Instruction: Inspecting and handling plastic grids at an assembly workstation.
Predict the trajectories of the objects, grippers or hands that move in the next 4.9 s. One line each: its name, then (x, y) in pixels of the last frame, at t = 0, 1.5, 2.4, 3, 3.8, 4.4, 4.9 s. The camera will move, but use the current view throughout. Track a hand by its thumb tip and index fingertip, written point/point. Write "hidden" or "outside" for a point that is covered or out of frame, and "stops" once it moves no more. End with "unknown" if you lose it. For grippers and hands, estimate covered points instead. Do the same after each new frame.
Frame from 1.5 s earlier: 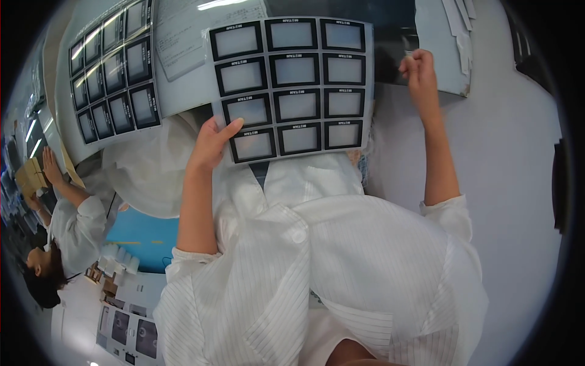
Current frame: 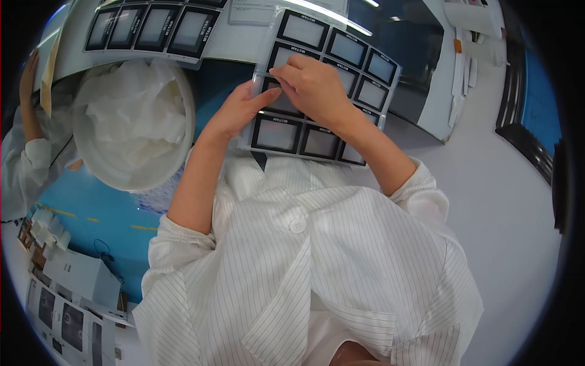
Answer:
right hand: (282, 80)/(278, 73) (330, 94)/(326, 89) (355, 105)/(351, 100) (355, 108)/(351, 103) (356, 109)/(352, 104) (362, 111)/(359, 107) (377, 119)/(377, 117)

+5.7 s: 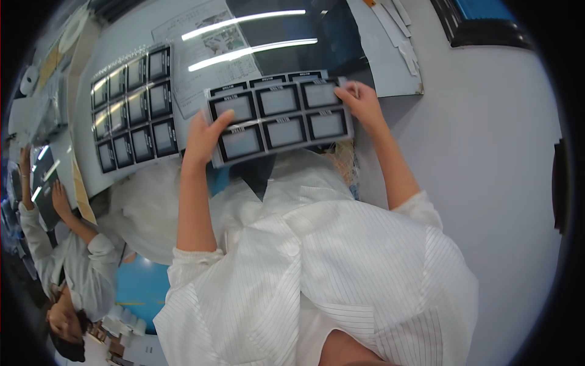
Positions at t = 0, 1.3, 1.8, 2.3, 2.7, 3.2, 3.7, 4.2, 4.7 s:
clear plastic sheet with twelve black frames: (278, 108) outside outside outside stops
clear plastic sheet with twelve black frames: (133, 108) (133, 108) (133, 108) (133, 108) (133, 108) (129, 110) (253, 63) (269, 39) (276, 78)
left hand: (230, 114)/(229, 112) (161, 51)/(211, 30) (91, 2)/(101, 1) (213, 112)/(213, 108) (174, 128)/(150, 126) (186, 127)/(172, 128) (249, 117)/(257, 118) (267, 85)/(271, 86) (258, 129)/(263, 124)
right hand: (338, 91)/(342, 96) outside outside outside (185, 56)/(187, 50) (165, 81)/(168, 70) (294, 41)/(304, 14) (276, 93)/(257, 55) (280, 58)/(282, 53)

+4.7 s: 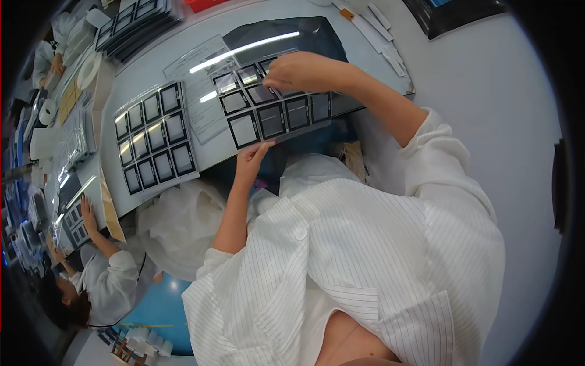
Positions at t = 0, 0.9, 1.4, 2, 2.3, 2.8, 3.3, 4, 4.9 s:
clear plastic sheet with twelve black frames: (272, 99) (282, 117) (292, 115) (281, 125) (288, 158) (298, 126) (291, 115) (291, 93) (243, 25)
thin clear plastic trim lattice: hidden (307, 103) (314, 96) (323, 111) (351, 124) (388, 185) (362, 181) hidden hidden
left hand: (265, 144)/(269, 140) (263, 145)/(268, 143) (269, 142)/(273, 142) (256, 132)/(256, 121) (252, 169)/(269, 152) (255, 121)/(257, 108) (233, 108)/(232, 93) (227, 109)/(223, 87) (245, 64)/(248, 69)
right hand: (271, 82)/(274, 77) (297, 102)/(274, 99) (286, 98)/(267, 101) (307, 79)/(282, 100) (434, 86)/(404, 87) (405, 203)/(407, 195) (349, 206)/(362, 195) (330, 149)/(313, 141) (278, 2)/outside

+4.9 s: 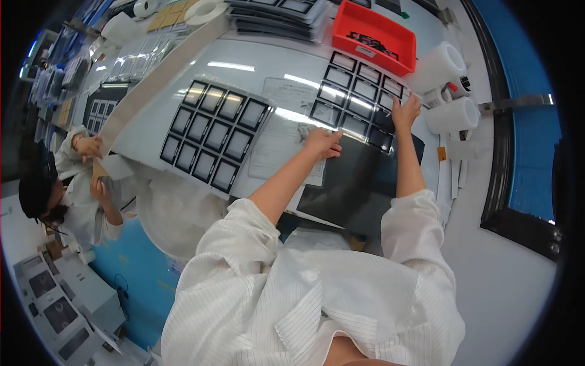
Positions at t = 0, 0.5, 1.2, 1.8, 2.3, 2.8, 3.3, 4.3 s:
clear plastic sheet with twelve black frames: (214, 134) (214, 134) (237, 151) (335, 208) (338, 217) (323, 225) (330, 229) (316, 210)
left hand: (334, 131)/(333, 137) (247, 161)/(229, 147) (263, 236)/(261, 230) (304, 230)/(306, 235) (318, 228)/(323, 232) (283, 241)/(295, 225) (301, 231)/(308, 227) (281, 211)/(284, 209)
right hand: (401, 95)/(414, 91) (256, 120)/(271, 99) (308, 108)/(305, 95) (302, 246)/(320, 201) (316, 232)/(319, 214) (308, 252)/(321, 243) (326, 256)/(316, 228) (369, 273)/(371, 274)

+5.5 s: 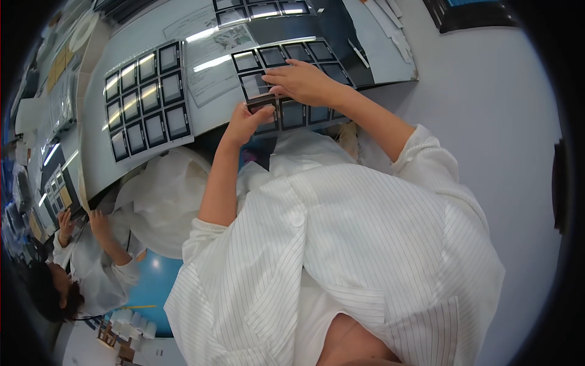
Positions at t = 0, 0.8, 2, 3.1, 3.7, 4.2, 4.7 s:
clear plastic sheet with twelve black frames: (292, 84) (297, 89) (291, 118) (278, 19) (257, 1) (257, 4) outside
thin clear plastic trim lattice: hidden (325, 66) (432, 136) hidden hidden hidden hidden
left hand: (272, 109)/(275, 102) (268, 106)/(273, 104) (260, 123)/(270, 106) (216, 54)/(221, 54) (218, 23)/(221, 34) (218, 25)/(216, 34) (222, 29)/(215, 37)
right hand: (274, 92)/(266, 75) (280, 81)/(281, 69) (459, 128)/(446, 122) (329, 8)/(324, 0) outside outside outside

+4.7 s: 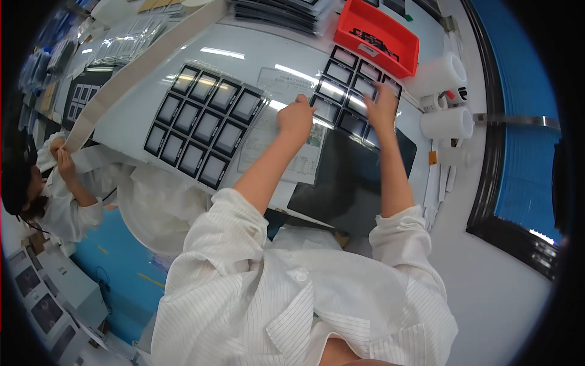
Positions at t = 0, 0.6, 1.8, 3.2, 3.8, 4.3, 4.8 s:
clear plastic sheet with twelve black frames: (204, 125) (204, 125) (205, 122) (197, 118) (310, 197) (327, 206) (340, 211)
left hand: (312, 110)/(300, 111) (248, 136)/(233, 123) (179, 93)/(173, 90) (174, 72)/(168, 77) (239, 218)/(254, 200) (279, 231)/(281, 227) (293, 226)/(294, 228)
right hand: (364, 97)/(374, 88) (265, 92)/(273, 90) (254, 99)/(271, 90) (245, 113)/(267, 93) (360, 187)/(359, 182) (370, 203)/(387, 199) (296, 238)/(321, 197)

